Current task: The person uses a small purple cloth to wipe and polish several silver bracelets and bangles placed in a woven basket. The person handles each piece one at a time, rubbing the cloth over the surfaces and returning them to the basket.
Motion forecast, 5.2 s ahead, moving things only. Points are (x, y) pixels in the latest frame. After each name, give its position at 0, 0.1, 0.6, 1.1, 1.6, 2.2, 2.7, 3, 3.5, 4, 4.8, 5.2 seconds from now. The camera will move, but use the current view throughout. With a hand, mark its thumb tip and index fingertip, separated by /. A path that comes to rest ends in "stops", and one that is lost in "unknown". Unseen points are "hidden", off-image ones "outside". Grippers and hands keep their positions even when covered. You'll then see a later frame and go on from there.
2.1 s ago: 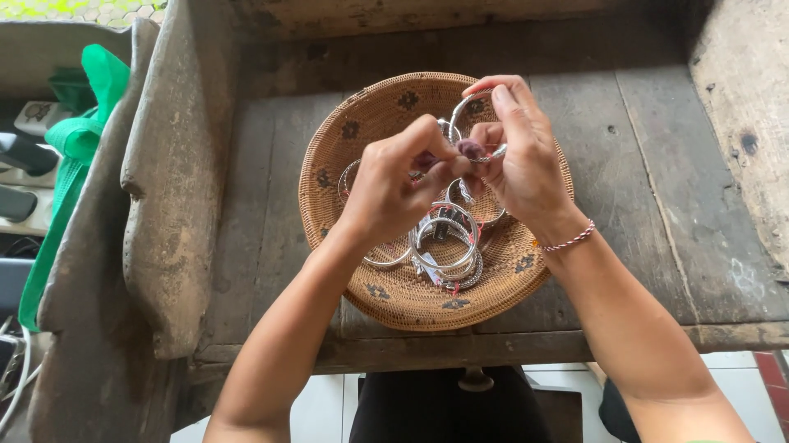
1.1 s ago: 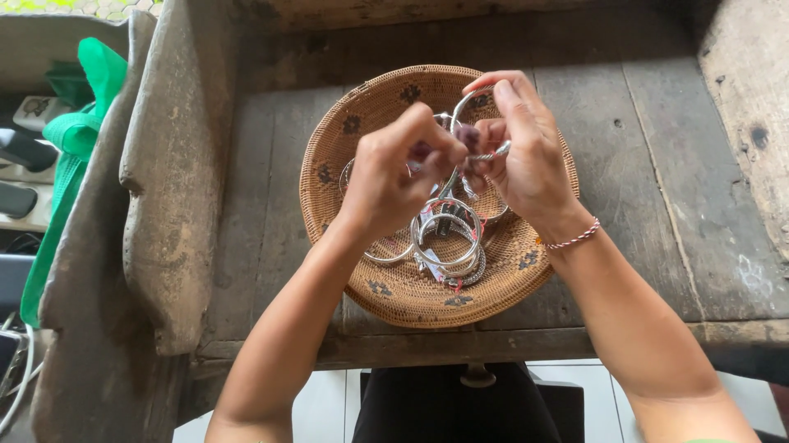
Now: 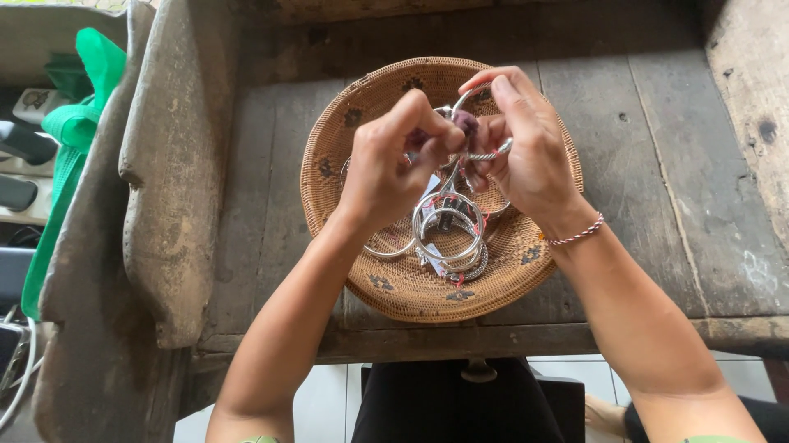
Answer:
small purple cloth: (464, 122) (475, 135) (472, 135) (466, 128) (465, 131) (469, 130) (434, 102) (430, 102) (418, 110) (423, 111) stops
twisted silver bangle with ball ends: (482, 122) (488, 117) (484, 116) (483, 123) (481, 124) (484, 123) (459, 128) (451, 114) (436, 131) (431, 130) stops
left hand: (458, 141)/(444, 141) (468, 153)/(452, 153) (465, 144)/(442, 149) (460, 142)/(439, 140) (456, 145)/(440, 142) (462, 145)/(441, 143) (439, 118)/(415, 122) (430, 111)/(419, 107) (422, 107)/(424, 103) (436, 109)/(437, 103) (441, 113)/(441, 105) (442, 116)/(443, 110)
right hand: (496, 81)/(466, 93) (504, 74)/(476, 86) (501, 78)/(473, 86) (497, 81)/(466, 94) (495, 83)/(465, 96) (497, 81)/(464, 95) (477, 92)/(461, 110) (471, 97)/(455, 105) (456, 115)/(440, 143) (459, 115)/(444, 146) (457, 114)/(445, 145) (452, 116)/(443, 151)

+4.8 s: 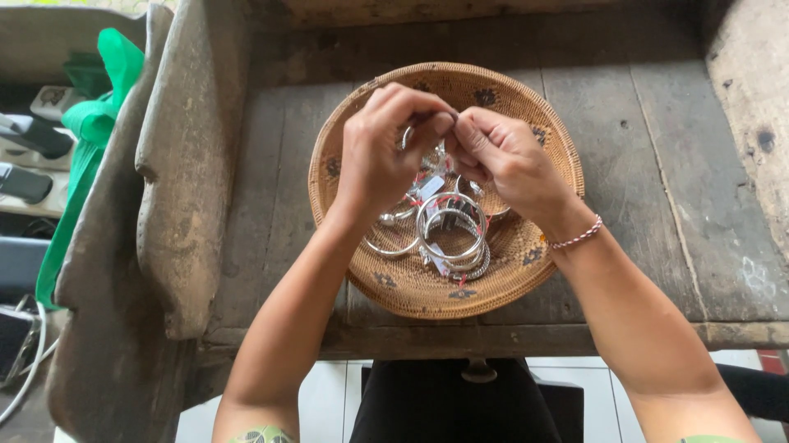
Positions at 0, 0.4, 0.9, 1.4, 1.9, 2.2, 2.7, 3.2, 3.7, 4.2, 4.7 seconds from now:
twisted silver bangle with ball ends: (436, 135) (436, 138) (437, 138) (441, 136) (442, 135) (445, 119) (458, 123) (454, 133) (448, 136) (450, 135) (458, 138)
left hand: (449, 119)/(449, 112) (450, 122)/(451, 117) (449, 123)/(448, 117) (432, 116)/(428, 114) (436, 119)/(433, 112) (423, 102)/(419, 105) (427, 116)/(431, 105) (436, 123)/(435, 117) (437, 118)/(435, 119) (444, 116)/(434, 130) (454, 127)/(452, 115)
right hand: (464, 121)/(452, 151) (459, 122)/(450, 156) (457, 124)/(456, 159) (465, 117)/(446, 132) (455, 122)/(445, 129) (473, 106)/(456, 110) (483, 96)/(479, 119) (471, 107)/(461, 133) (450, 129)/(435, 142) (454, 124)/(438, 143) (470, 113)/(450, 137)

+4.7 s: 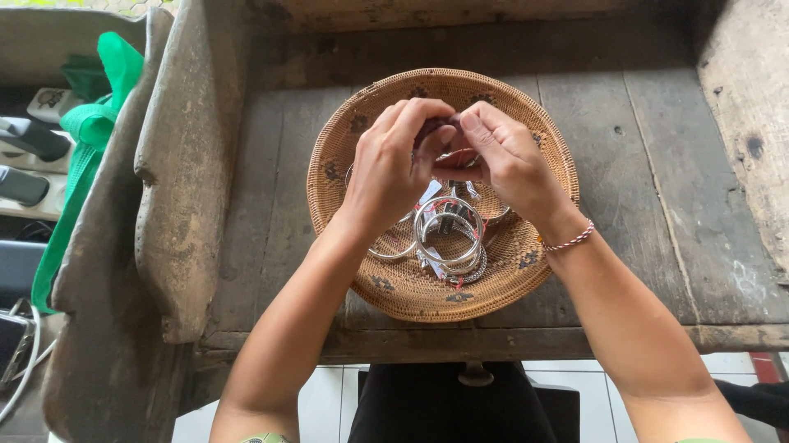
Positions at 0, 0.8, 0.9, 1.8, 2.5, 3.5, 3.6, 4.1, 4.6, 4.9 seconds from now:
small purple cloth: (438, 126) (437, 129) (442, 131) (436, 135) (441, 131) hidden hidden (432, 108) (422, 105) (424, 80)
left hand: (452, 128)/(450, 116) (444, 121)/(433, 135) (460, 132)/(444, 133) (438, 122)/(435, 155) (453, 124)/(450, 139) (447, 119)/(431, 138) (444, 117)/(431, 146) (445, 118)/(433, 137) (444, 115)/(400, 140) (419, 98)/(423, 116)
right hand: (468, 114)/(448, 138) (450, 128)/(441, 161) (461, 121)/(447, 148) (446, 141)/(441, 167) (465, 119)/(452, 146) (457, 125)/(444, 147) (456, 130)/(441, 150) (459, 117)/(450, 119) (472, 114)/(461, 129) (470, 112)/(468, 137)

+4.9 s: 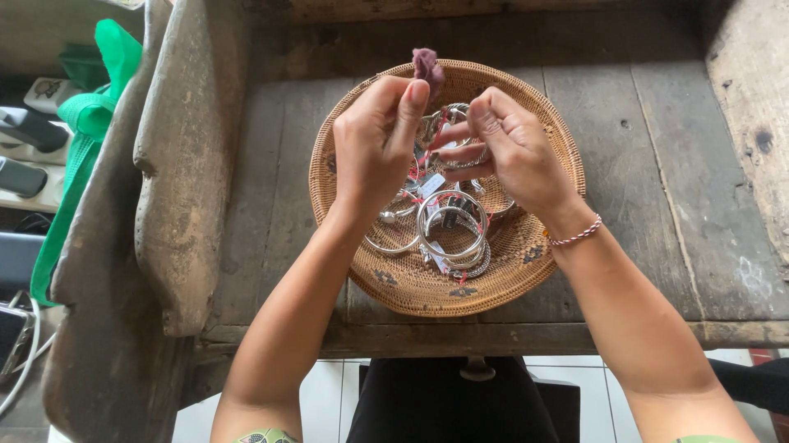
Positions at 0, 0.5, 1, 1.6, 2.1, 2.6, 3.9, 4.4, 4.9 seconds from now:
small purple cloth: (427, 71) (448, 114) (452, 108) (454, 113) (418, 89) (423, 83) (442, 104) (460, 117) (470, 117)
twisted silver bangle with ball ends: (461, 135) (455, 143) (450, 143) (450, 141) (447, 125) (438, 126) (460, 142) stops
left hand: (421, 90)/(424, 108) (439, 110)/(429, 109) (437, 109)/(434, 115) (441, 118)/(449, 108) (418, 88)/(428, 117) (421, 93)/(414, 107) (439, 115)/(432, 118) (457, 130)/(447, 135) (453, 133)/(467, 119)
right hand: (473, 105)/(470, 130) (462, 125)/(440, 136) (459, 121)/(445, 135) (463, 114)/(448, 127) (472, 108)/(456, 128) (460, 120)/(442, 130) (476, 105)/(456, 140) (473, 109)/(474, 152) (484, 115)/(479, 153)

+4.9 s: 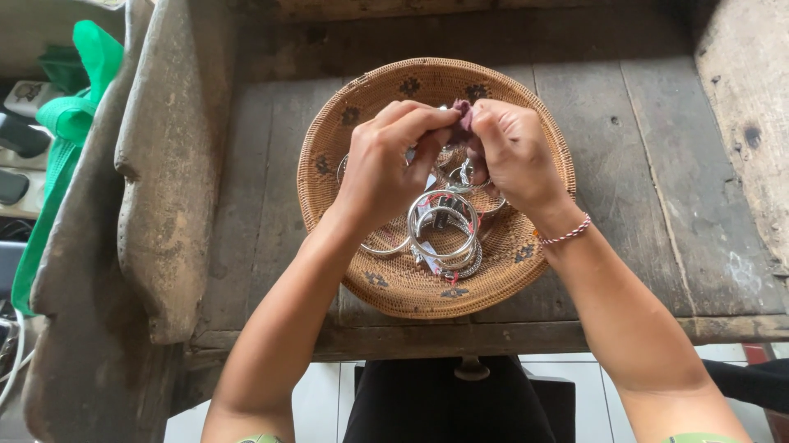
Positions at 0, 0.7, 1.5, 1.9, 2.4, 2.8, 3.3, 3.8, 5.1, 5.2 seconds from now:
small purple cloth: (461, 116) (453, 119) (440, 147) (430, 137) (415, 124) (402, 112) (402, 109) (446, 119) (444, 123) (435, 126)
twisted silver bangle with ball ends: (446, 143) (443, 142) (435, 179) (431, 198) stops
braided silver cuff bracelet: hidden hidden hidden hidden (372, 144) (417, 116) (442, 139) (453, 145) stops
left hand: (444, 132)/(458, 117) (443, 132)/(444, 125) (431, 150)/(429, 151) (363, 141)/(360, 140) (344, 136)/(352, 126) (396, 107)/(399, 104) (417, 105)/(425, 99) (442, 125)/(450, 108) (449, 142)/(453, 112) (443, 137)/(445, 114)
right hand: (476, 113)/(471, 151) (466, 114)/(460, 151) (443, 113)/(440, 132) (439, 164)/(430, 157) (435, 164)/(428, 159) (450, 131)/(428, 117) (462, 106)/(422, 88) (436, 138)/(424, 123) (448, 130)/(439, 119) (446, 125)/(438, 117)

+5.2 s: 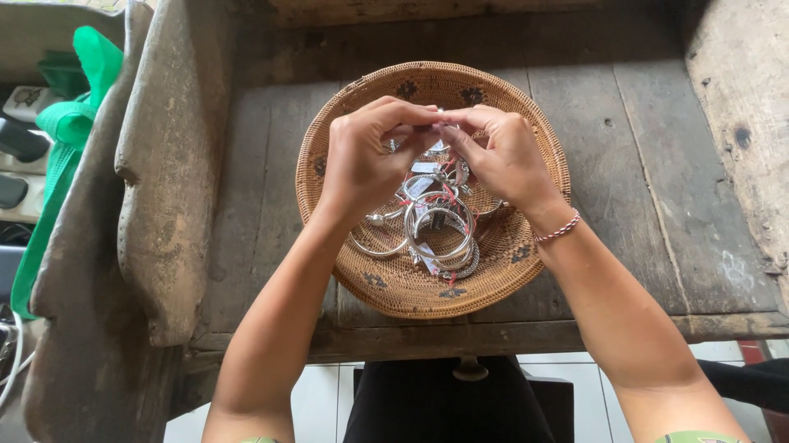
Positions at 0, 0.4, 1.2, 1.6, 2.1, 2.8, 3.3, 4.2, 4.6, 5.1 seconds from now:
small purple cloth: (432, 127) (429, 123) (421, 135) (426, 129) (407, 110) (425, 120) (423, 122) (432, 127) (415, 146) (422, 149)
braided silver cuff bracelet: (444, 144) (439, 142) (431, 156) (433, 158) (436, 133) (451, 110) (449, 111) (449, 110) (441, 120) (445, 111)
left hand: (439, 137)/(441, 115) (429, 130)/(430, 108) (422, 133)/(436, 119) (415, 119)/(434, 111) (409, 107)/(415, 75) (442, 134)/(437, 136) (439, 133)/(443, 111) (437, 129)/(442, 116) (425, 111)/(420, 147) (433, 116)/(429, 141)
right hand: (442, 126)/(435, 118) (438, 127)/(434, 130) (427, 151)/(424, 159) (434, 156)/(421, 156) (434, 142)/(428, 127) (439, 133)/(442, 74) (424, 163)/(442, 67) (423, 159)/(445, 64) (422, 168)/(433, 74) (427, 161)/(440, 69)

